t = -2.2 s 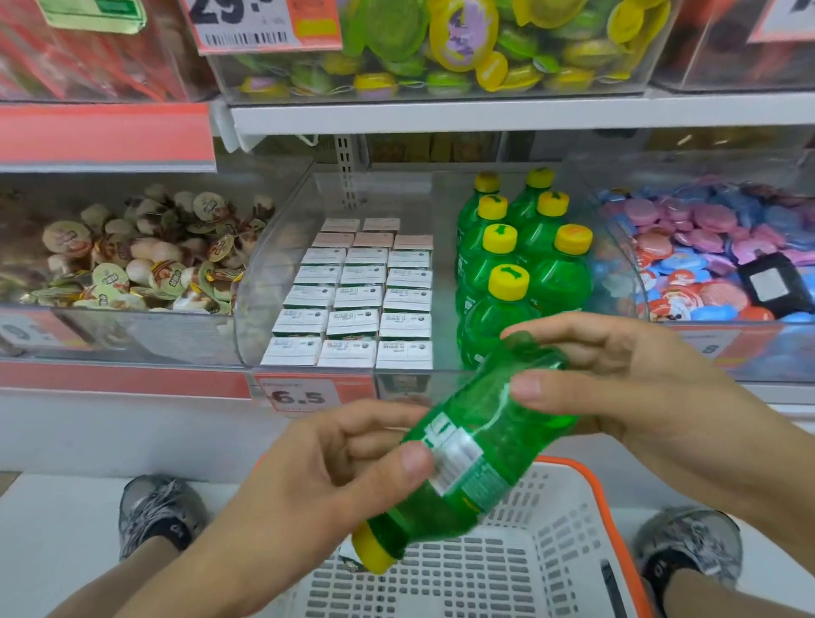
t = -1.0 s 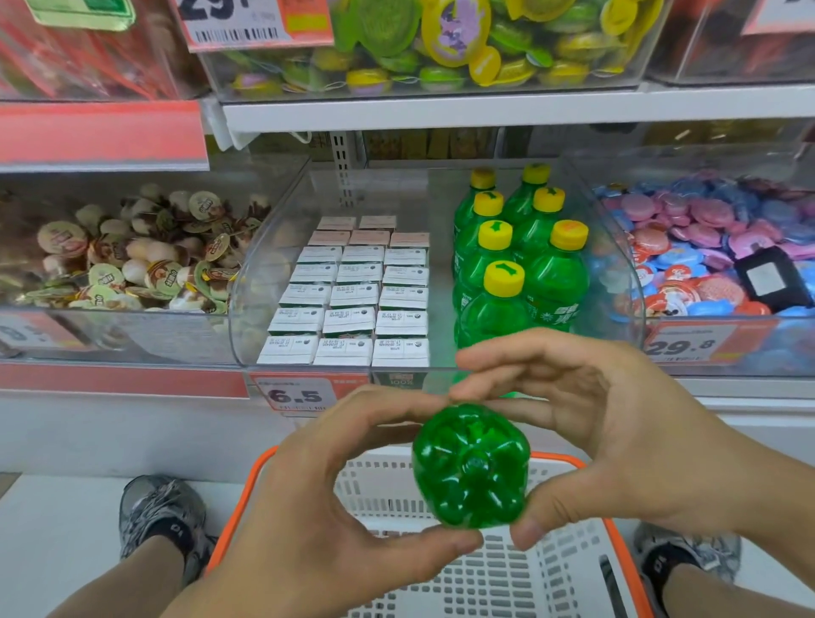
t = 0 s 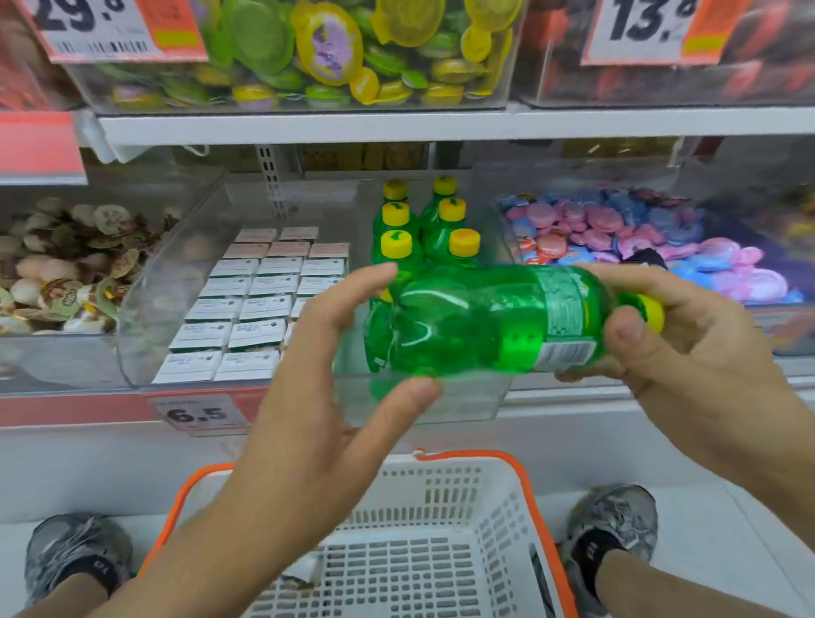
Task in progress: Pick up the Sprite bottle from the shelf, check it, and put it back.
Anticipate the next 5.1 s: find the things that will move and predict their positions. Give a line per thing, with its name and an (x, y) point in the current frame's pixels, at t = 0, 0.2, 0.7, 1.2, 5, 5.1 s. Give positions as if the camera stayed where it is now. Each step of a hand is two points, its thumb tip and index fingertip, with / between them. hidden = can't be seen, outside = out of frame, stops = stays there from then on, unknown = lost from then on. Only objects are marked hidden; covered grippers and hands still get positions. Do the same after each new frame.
green Sprite bottle with yellow cap: (509, 319) (567, 286) (476, 325) (468, 328) stops
green Sprite bottle with orange-yellow cap: (458, 256) (458, 256) (458, 256) (458, 256) outside outside
left hand: (435, 382)/(396, 267) (414, 331)/(402, 240) (421, 317)/(432, 263) (426, 305)/(435, 265) outside outside
right hand: (640, 338)/(577, 282) (565, 304)/(587, 277) (456, 328)/(480, 254) (443, 278)/(464, 235) (520, 611)/(473, 571) (492, 604)/(469, 577)

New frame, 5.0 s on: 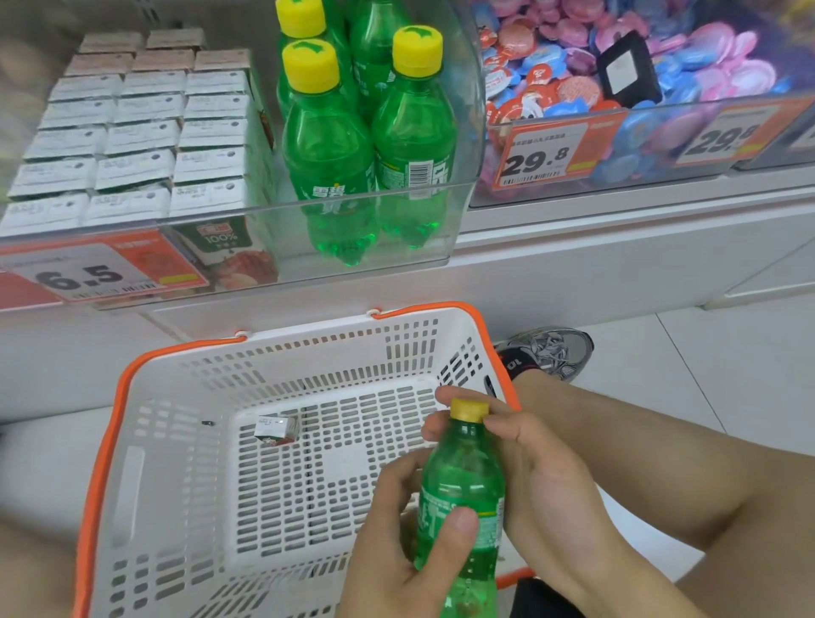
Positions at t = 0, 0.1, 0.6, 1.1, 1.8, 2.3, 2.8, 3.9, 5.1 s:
green Sprite bottle with orange-yellow cap: (461, 510) (452, 507) (398, 477) (404, 478) (395, 432) (391, 427) (384, 425) (428, 464) (418, 438)
left hand: (489, 538)/(455, 456) (501, 546)/(443, 439) (451, 519)/(390, 440) (439, 518)/(382, 430) (397, 439)/(385, 398) (383, 437)/(369, 393) (371, 432)/(353, 393) (382, 464)/(406, 428) (453, 517)/(393, 408)
right hand: (477, 424)/(433, 399) (450, 421)/(428, 403) (425, 487)/(394, 433) (432, 451)/(419, 417) (405, 501)/(412, 406) (407, 483)/(419, 416) (405, 485)/(417, 419) (465, 464)/(438, 377) (441, 493)/(439, 402)

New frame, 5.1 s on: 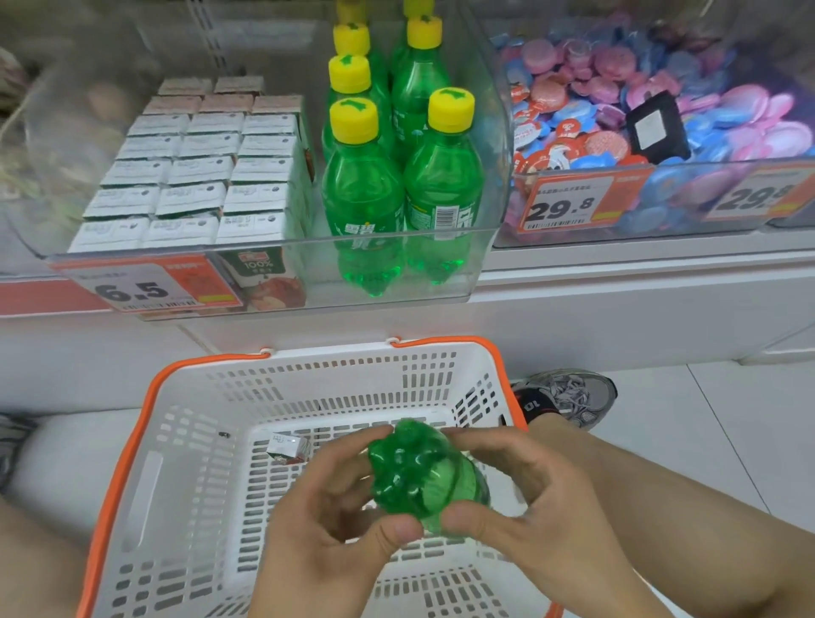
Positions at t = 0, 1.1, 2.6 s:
green Sprite bottle with orange-yellow cap: (424, 474) outside (410, 86)
left hand: (451, 560)/(402, 441) (388, 140)/(396, 77) (384, 141)/(396, 92)
right hand: (442, 533)/(448, 439) (585, 18)/outside (407, 62)/(415, 28)

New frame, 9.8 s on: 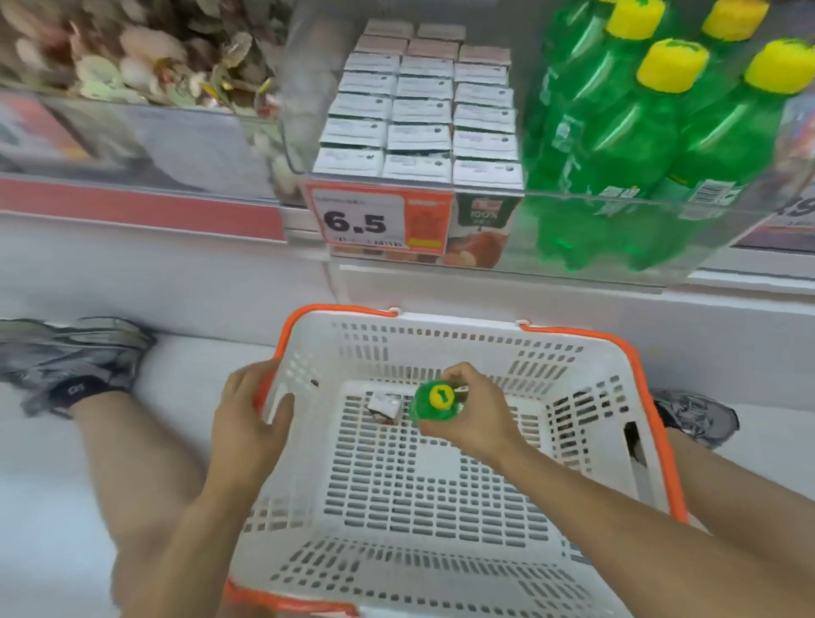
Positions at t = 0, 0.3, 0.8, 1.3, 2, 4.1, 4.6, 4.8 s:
green Sprite bottle with yellow cap: (662, 3) (662, 3) (662, 3) (662, 3) (654, 23) (637, 542) (629, 533) (611, 539)
left hand: (287, 402)/(281, 367) (264, 397)/(276, 365) (303, 368)/(294, 335) (796, 35)/outside (710, 60)/(677, 79) unknown
right hand: (418, 425)/(439, 390) (399, 413)/(419, 385) (444, 418)/(450, 402) outside (646, 6)/outside (665, 444)/(619, 410) (657, 433)/(618, 394) (634, 437)/(608, 406)

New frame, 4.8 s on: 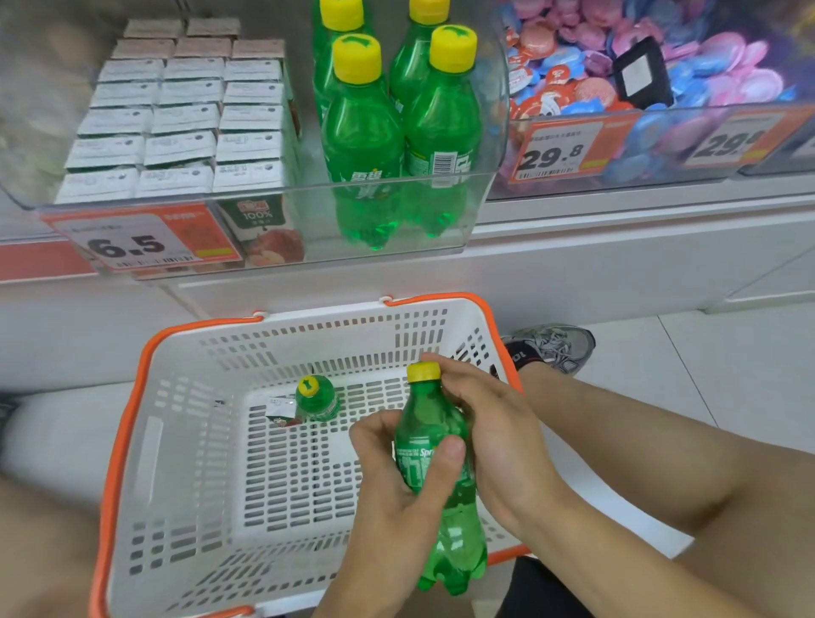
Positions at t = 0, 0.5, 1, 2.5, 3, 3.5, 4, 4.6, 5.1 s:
green Sprite bottle with yellow cap: (438, 474) (437, 467) (425, 427) (379, 415) (375, 406) (370, 396) (390, 425) (390, 433) (398, 434)
right hand: (447, 384)/(420, 363) (438, 384)/(429, 353) (440, 379)/(409, 372) (398, 429)/(393, 371) (394, 437)/(396, 388) (411, 408)/(407, 368) (436, 366)/(414, 353) (403, 469)/(389, 386) (412, 475)/(395, 389)

